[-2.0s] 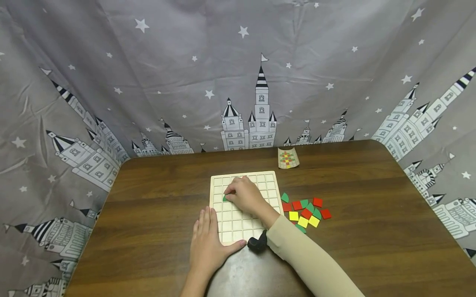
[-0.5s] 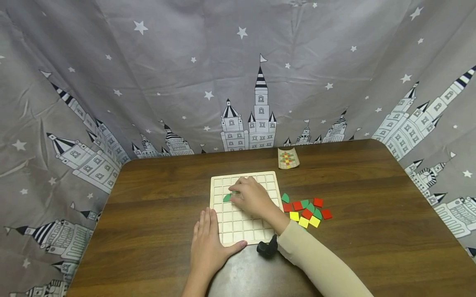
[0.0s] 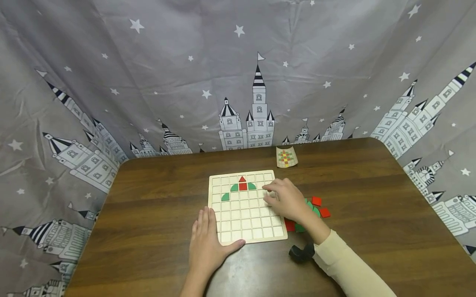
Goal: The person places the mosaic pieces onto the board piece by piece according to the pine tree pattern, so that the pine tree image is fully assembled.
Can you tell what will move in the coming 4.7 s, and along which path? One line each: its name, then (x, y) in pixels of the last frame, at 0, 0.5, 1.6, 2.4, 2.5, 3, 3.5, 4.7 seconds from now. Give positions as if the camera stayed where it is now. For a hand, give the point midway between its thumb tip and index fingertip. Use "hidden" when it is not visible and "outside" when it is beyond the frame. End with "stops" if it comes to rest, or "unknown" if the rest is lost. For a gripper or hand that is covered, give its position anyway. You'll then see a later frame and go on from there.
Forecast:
red square mosaic tile: (296, 204) (296, 204) (287, 194) (238, 194) (236, 195) stops
right hand: (254, 193) (281, 202) (272, 195) (225, 195) stops

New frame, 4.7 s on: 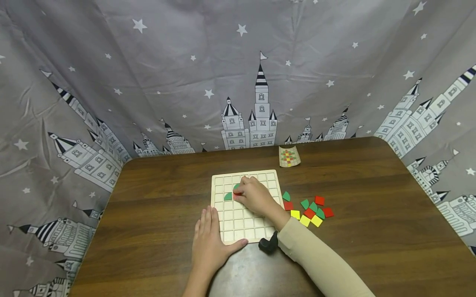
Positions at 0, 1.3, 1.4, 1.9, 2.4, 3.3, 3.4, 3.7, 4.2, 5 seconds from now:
yellow square mosaic tile: (295, 214) (295, 214) (295, 214) (295, 214) (296, 213) (278, 203) (269, 200) (253, 193) (245, 194) (245, 194)
right hand: (224, 195) (268, 191) (276, 193) (288, 211) (285, 215) (268, 202) (260, 198) (244, 192) (236, 193) (236, 194)

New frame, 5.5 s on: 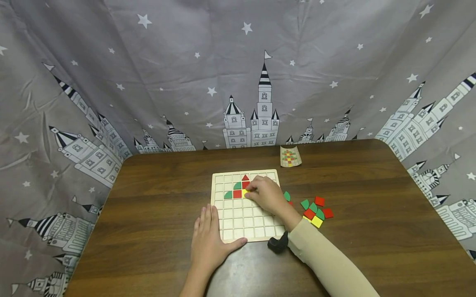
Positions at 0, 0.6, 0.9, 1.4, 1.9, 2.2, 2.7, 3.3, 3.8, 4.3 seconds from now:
red square mosaic tile: (319, 201) (319, 201) (319, 201) (319, 201) (318, 202) (318, 201) (311, 195) (269, 186) (256, 189) (256, 189)
right hand: (236, 193) (238, 196) (250, 191) (299, 194) (309, 202) (309, 202) (301, 194) (259, 186) (246, 188) (246, 189)

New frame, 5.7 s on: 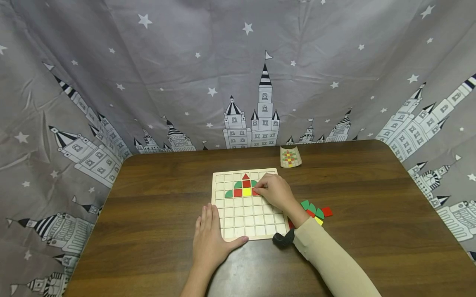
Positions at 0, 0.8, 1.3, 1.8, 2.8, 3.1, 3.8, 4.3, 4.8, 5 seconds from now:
green quarter-circle mosaic tile: (287, 197) (287, 197) (287, 194) (287, 194) (265, 190) stops
right hand: (245, 190) (289, 185) (277, 193) (275, 194) (254, 189) stops

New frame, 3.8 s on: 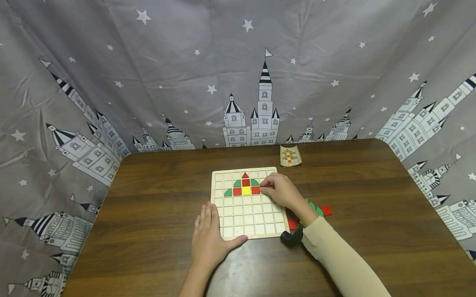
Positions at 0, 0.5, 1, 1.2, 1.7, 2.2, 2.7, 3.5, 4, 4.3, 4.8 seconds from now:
right hand: (251, 188) (251, 188) (251, 189) (251, 188) (269, 182) (296, 193) (294, 201) (301, 202) (300, 198) stops

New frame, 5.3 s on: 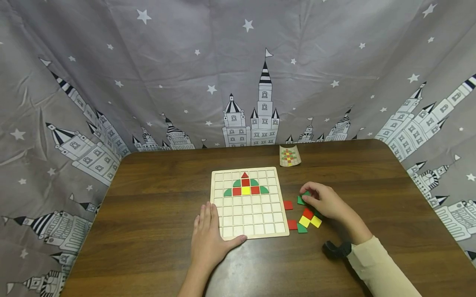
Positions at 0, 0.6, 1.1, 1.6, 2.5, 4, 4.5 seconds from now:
green quarter-circle mosaic tile: (306, 194) (274, 193) (244, 197) (237, 201) stops
right hand: (292, 196) (262, 195) (235, 197) (226, 200) stops

